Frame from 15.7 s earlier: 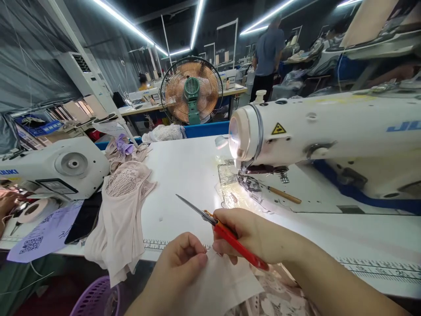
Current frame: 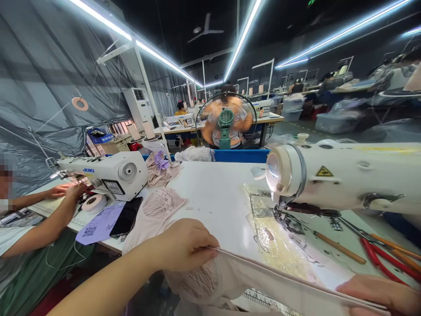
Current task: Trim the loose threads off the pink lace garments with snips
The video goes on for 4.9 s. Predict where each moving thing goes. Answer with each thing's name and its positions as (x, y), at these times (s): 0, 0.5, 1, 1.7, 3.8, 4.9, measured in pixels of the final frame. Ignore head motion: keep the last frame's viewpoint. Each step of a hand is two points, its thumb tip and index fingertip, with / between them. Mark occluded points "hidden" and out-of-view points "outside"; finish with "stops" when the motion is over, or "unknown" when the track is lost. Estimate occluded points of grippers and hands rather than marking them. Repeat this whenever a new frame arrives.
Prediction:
pink lace bra: (227, 276) (275, 285) (289, 313) (239, 291) (211, 216) (218, 241)
left hand: (217, 252)/(220, 256) (210, 240)/(212, 244) (206, 238)/(204, 247) (258, 272)/(253, 270) (190, 226)/(190, 225) (186, 275)/(194, 273)

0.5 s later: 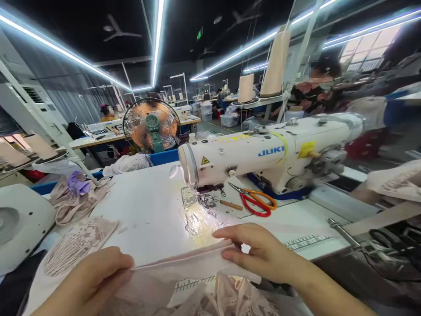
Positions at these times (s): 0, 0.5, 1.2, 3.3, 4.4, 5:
pink lace bra: (184, 276) (184, 302) (161, 306) (126, 241) (149, 260) (150, 255)
left hand: (128, 270)/(133, 272) (114, 276)/(115, 287) (176, 271)/(174, 271) (91, 274)/(97, 269) outside (159, 265)/(163, 267)
right hand: (222, 251)/(211, 238) (242, 262)/(256, 282) (187, 276)/(182, 269) (167, 246)/(161, 248) (175, 275)/(172, 275) (172, 257)/(168, 265)

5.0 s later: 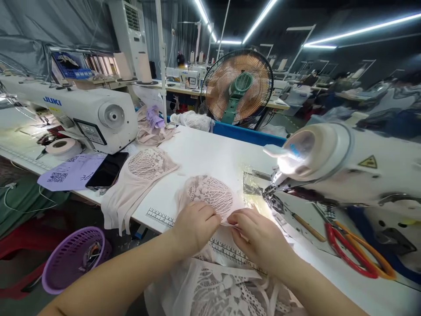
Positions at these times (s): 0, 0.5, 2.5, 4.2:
pink lace bra: (210, 206) (213, 206) (206, 232) (205, 239)
left hand: (217, 219)/(217, 222) (218, 217)/(217, 222) (180, 256)/(178, 243) (172, 273)/(178, 269)
right hand: (237, 224)/(230, 226) (233, 218)/(231, 228) (236, 281)/(220, 251) (248, 266)/(229, 255)

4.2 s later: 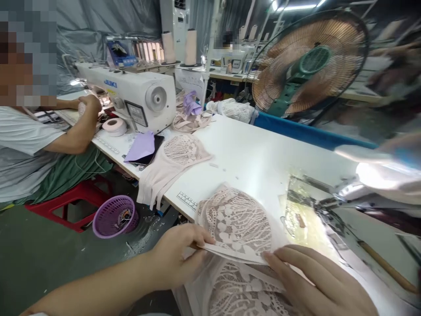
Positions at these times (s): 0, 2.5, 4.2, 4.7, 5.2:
pink lace bra: (238, 233) (355, 294) (323, 293) (262, 291) (268, 290)
right hand: (290, 276)/(265, 257) outside unknown

